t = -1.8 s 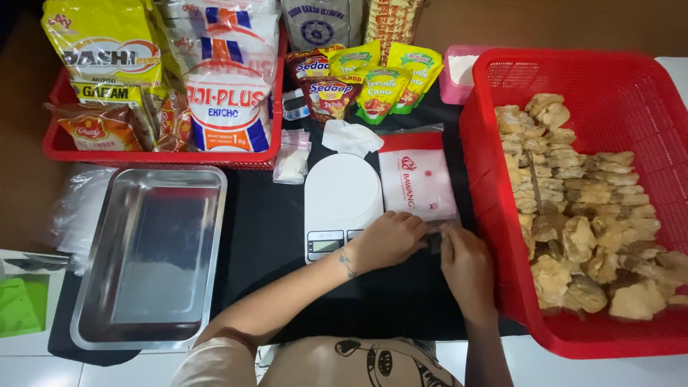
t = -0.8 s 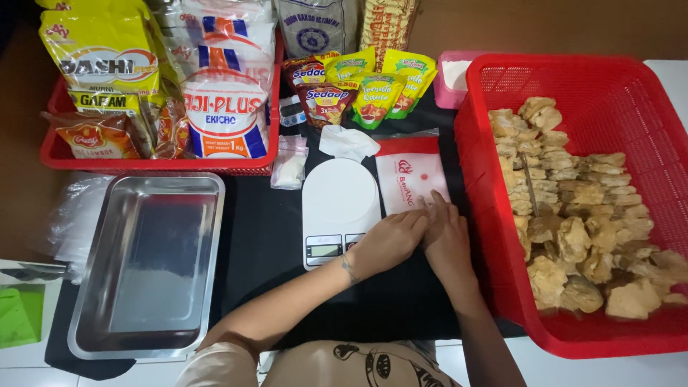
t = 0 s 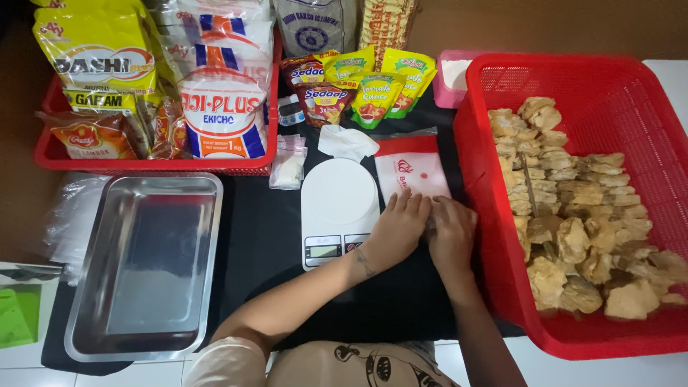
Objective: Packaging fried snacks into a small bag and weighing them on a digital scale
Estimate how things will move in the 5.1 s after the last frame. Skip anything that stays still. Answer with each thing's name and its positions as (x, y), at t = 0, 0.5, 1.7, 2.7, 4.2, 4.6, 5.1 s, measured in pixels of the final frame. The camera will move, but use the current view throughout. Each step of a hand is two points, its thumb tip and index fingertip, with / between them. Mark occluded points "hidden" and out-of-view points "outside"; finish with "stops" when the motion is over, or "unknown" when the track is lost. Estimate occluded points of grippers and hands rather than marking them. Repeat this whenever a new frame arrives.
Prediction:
small clear plastic bag: hidden hidden hidden (517, 231) (361, 132) (377, 122) (378, 111)
left hand: (422, 217)/(428, 199) (420, 220)/(426, 195) (421, 219)/(422, 201) (414, 215)/(418, 207) (315, 95)/(314, 89) (327, 98)/(344, 95) (327, 102)/(334, 103)
right hand: (433, 203)/(430, 204) (431, 213)/(433, 189) (427, 234)/(431, 232) (613, 244)/(599, 244) (419, 99)/(414, 99) (445, 88)/(434, 87) (444, 88)/(437, 88)

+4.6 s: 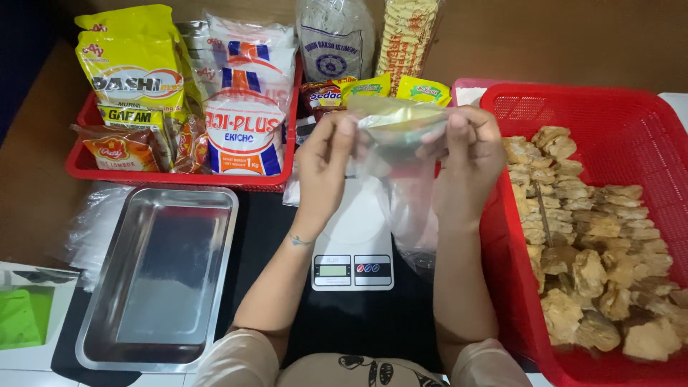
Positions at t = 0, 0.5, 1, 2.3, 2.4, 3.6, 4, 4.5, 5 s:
small clear plastic bag: (394, 145) (396, 135) (398, 133) (393, 110) (391, 103) (395, 129) (398, 129) (336, 126) (371, 145)
left hand: (348, 121)/(363, 118) (347, 124)/(353, 125) (350, 125)/(355, 124) (349, 121)/(355, 127) (347, 120)/(353, 127) (348, 118)/(357, 142) (352, 120)/(358, 137) (297, 115)/(304, 105) (306, 102)/(303, 92)
right hand: (461, 115)/(450, 113) (461, 115)/(453, 114) (462, 111)/(454, 109) (459, 113)/(446, 112) (455, 113)/(445, 114) (456, 111)/(437, 120) (455, 110)/(439, 115) (396, 137)/(391, 138) (424, 126)/(432, 107)

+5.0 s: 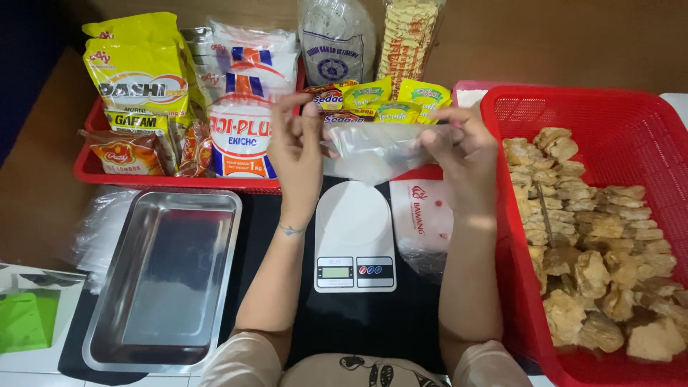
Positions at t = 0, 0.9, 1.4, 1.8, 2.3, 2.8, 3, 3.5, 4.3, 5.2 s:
small clear plastic bag: (373, 148) (386, 146) (388, 140) (382, 144) (378, 154) (376, 151) (376, 149) (382, 141) (386, 140) (395, 146)
left hand: (309, 107)/(305, 97) (340, 121)/(343, 129) (342, 119)/(345, 130) (352, 123)/(350, 122) (347, 118)/(348, 121) (342, 124)/(346, 112) (350, 125)/(346, 116) (352, 131)/(357, 113) (351, 135)/(357, 109) (362, 130)/(365, 130)
right hand: (425, 129)/(433, 111) (443, 119)/(434, 140) (447, 116)/(433, 134) (433, 121)/(426, 140) (433, 122)/(428, 132) (423, 123)/(426, 117) (423, 125)/(425, 119) (414, 126)/(421, 121) (434, 122)/(435, 113) (448, 131)/(461, 111)

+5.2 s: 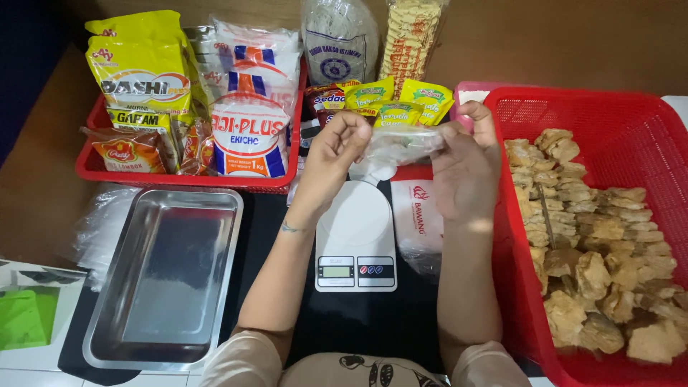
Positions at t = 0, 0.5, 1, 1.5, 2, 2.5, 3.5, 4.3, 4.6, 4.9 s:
small clear plastic bag: (398, 145) (382, 141) (386, 139) (382, 133) (388, 130) (387, 128) (390, 138) (392, 133) (382, 130) (383, 124)
left hand: (365, 129)/(367, 128) (335, 129)/(336, 109) (365, 146)/(345, 115) (357, 137)/(338, 117) (343, 128)/(344, 131) (343, 125)/(345, 130) (359, 142)/(365, 135) (368, 151)/(366, 123) (369, 137)/(349, 131) (352, 130)/(342, 122)
right hand: (450, 131)/(463, 111) (431, 150)/(438, 126) (396, 145)/(427, 127) (415, 129)/(430, 124) (430, 125)/(433, 130) (430, 122)/(434, 123) (426, 132)/(425, 122) (456, 134)/(446, 109) (394, 148)/(424, 121) (406, 141)/(426, 126)

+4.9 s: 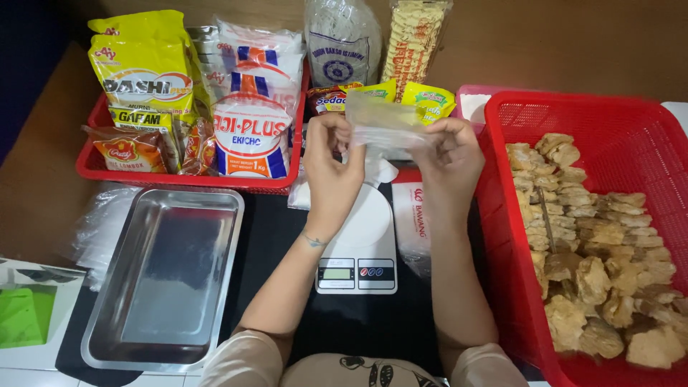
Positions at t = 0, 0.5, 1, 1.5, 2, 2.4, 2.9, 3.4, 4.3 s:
small clear plastic bag: (387, 127) (391, 131) (390, 130) (395, 123) (395, 129) (387, 144) (387, 136) (383, 135) (387, 124)
left hand: (356, 133)/(347, 125) (346, 133)/(352, 130) (347, 131)/(347, 129) (358, 129)/(360, 117) (362, 144)/(373, 144) (347, 131)/(351, 132) (349, 138)/(346, 92) (361, 145)/(343, 103) (342, 140)/(346, 129)
right hand: (409, 144)/(430, 130) (433, 131)/(437, 125) (431, 128)/(437, 121) (433, 122)/(433, 120) (427, 131)/(435, 119) (432, 145)/(436, 120) (434, 137)/(434, 118) (402, 134)/(417, 124) (425, 133)/(428, 130)

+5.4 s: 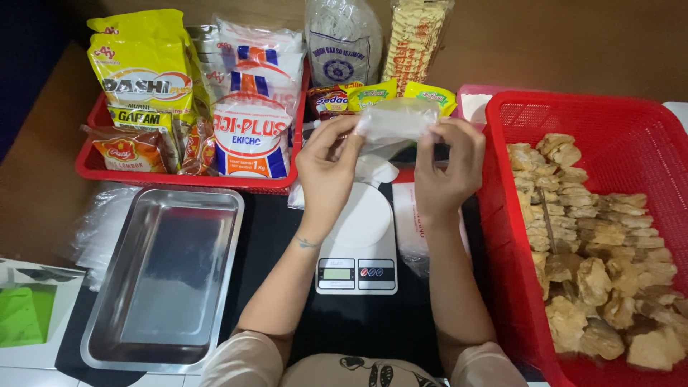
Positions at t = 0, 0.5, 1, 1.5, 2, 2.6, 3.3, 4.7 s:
small clear plastic bag: (397, 120) (397, 133) (392, 145) (392, 141) (389, 117) (384, 119) (413, 105) (385, 139)
left hand: (361, 131)/(362, 118) (365, 144)/(377, 139) (356, 138)/(360, 143) (358, 146)/(360, 138) (362, 148)/(365, 128) (347, 139)/(353, 128) (364, 137)/(356, 121) (362, 155)/(342, 115)
right hand: (435, 127)/(433, 128) (429, 126)/(427, 121) (427, 141)/(424, 141) (444, 142)/(437, 121) (398, 142)/(419, 130) (417, 137)/(418, 125) (448, 129)/(447, 132) (426, 149)/(434, 126)

